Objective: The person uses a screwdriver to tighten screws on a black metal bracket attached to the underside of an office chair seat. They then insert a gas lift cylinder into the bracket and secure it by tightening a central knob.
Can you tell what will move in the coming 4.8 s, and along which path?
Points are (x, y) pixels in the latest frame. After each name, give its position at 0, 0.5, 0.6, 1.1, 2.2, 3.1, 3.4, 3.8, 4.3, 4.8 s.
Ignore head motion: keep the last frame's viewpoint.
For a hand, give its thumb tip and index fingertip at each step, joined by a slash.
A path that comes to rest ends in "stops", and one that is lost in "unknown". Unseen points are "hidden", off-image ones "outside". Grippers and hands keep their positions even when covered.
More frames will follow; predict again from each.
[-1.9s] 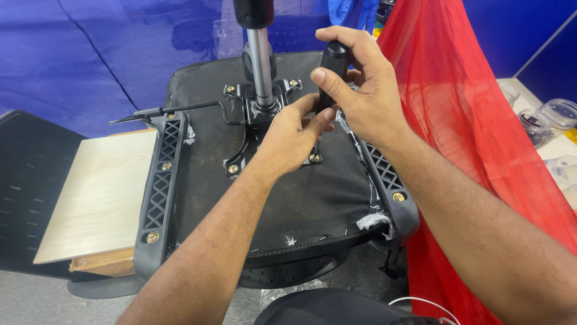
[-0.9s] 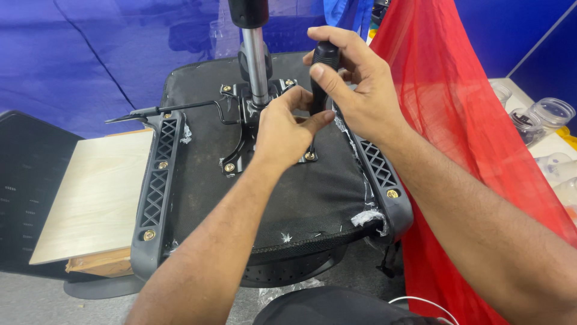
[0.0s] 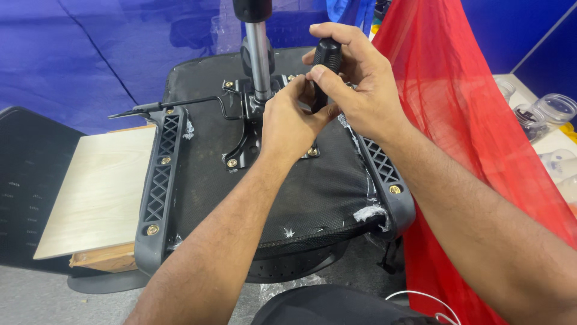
black-handled screwdriver: (321, 92) (323, 95) (323, 95) (321, 96) (325, 96) (333, 97) (323, 93) (318, 104) (316, 96) (319, 92)
left hand: (338, 108)/(319, 97) (337, 116)/(319, 102) (332, 123)/(317, 102) (309, 156)/(307, 146) (314, 157)/(307, 149) stops
right hand: (314, 75)/(318, 34) (312, 80)/(320, 37) (317, 72)/(324, 31) (320, 70)/(317, 30) (325, 61)/(323, 37) (361, 23)/(338, 37) (338, 31)/(325, 37) (313, 47)/(310, 53) (316, 42)/(311, 36) (308, 63)/(318, 24)

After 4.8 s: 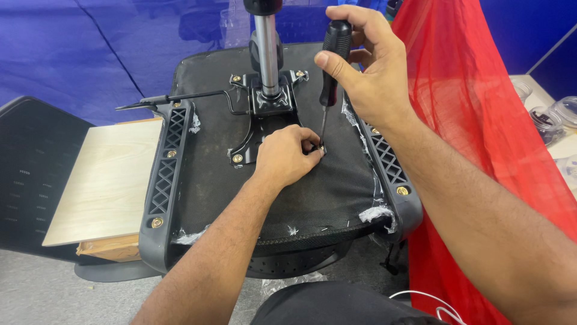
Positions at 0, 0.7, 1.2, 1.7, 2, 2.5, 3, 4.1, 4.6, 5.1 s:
right hand: (319, 55)/(330, 15) (335, 60)/(338, 22) (321, 68)/(329, 24) (324, 62)/(330, 22) (317, 71)/(330, 21) (326, 60)/(328, 16) (310, 70)/(322, 26) (320, 63)/(330, 21) (342, 48)/(345, 15) (357, 26)/(341, 39)

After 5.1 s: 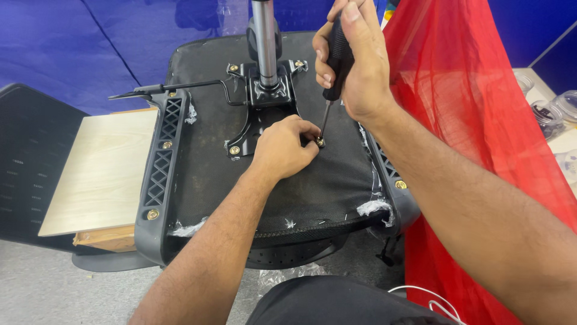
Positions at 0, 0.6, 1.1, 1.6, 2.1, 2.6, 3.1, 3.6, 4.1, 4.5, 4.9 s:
black-handled screwdriver: (334, 79) (377, 64) (372, 110) (343, 130) (341, 133) stops
left hand: (313, 146)/(317, 135) (323, 143)/(320, 136) (327, 138)/(313, 133) (329, 141)/(315, 127) (328, 142)/(314, 138) (327, 138)/(318, 135) (325, 142)/(316, 138) (327, 143)/(319, 140) (325, 143)/(313, 140) (328, 142)/(315, 138) (329, 140)/(324, 136)
right hand: (357, 11)/(340, 24) outside (394, 44)/(384, 49) (327, 105)/(346, 75) (324, 111)/(339, 83) stops

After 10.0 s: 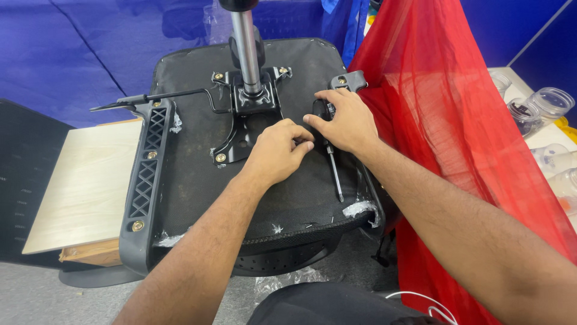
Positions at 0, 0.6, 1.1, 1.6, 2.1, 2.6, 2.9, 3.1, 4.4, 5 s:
black-handled screwdriver: (328, 145) (328, 146) (321, 106) stops
brass screw: hidden hidden (299, 148) (293, 143) (295, 127) (293, 126) hidden hidden (290, 137) hidden
left hand: (313, 148)/(308, 140) (313, 146)/(302, 142) (287, 124)/(283, 125) (291, 129)/(291, 129) (291, 123)/(293, 121) (290, 121)/(291, 115) (294, 121)/(292, 119) (292, 120)/(289, 121) (289, 133)/(290, 128) (237, 153)/(234, 141)
right hand: (309, 120)/(319, 97) (307, 123)/(317, 98) (308, 154)/(302, 145) (301, 145)/(299, 140) (300, 122)/(296, 119) (296, 119)/(292, 118) (291, 119)/(289, 119) (292, 120)/(288, 121) (292, 131)/(290, 129) (288, 124)/(289, 120)

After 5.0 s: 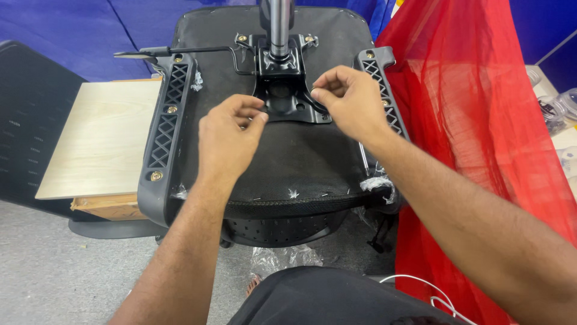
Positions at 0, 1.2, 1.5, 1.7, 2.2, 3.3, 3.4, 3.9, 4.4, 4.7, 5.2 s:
black-handled screwdriver: (362, 155) (274, 67) (232, 53) (224, 51) (209, 50) (192, 47) (197, 47) (202, 50) (200, 48) (187, 44) (178, 34)
left hand: (263, 117)/(260, 105) (236, 124)/(235, 112) (236, 123)/(237, 119) (236, 122)/(235, 118) (240, 122)/(235, 121) (247, 123)/(236, 123) stops
right hand: (315, 94)/(317, 91) (277, 42)/outside (232, 41)/outside (221, 40)/outside (200, 48)/outside (195, 3)/(185, 24) outside/(186, 12) (201, 1)/outside outside outside (175, 18)/outside

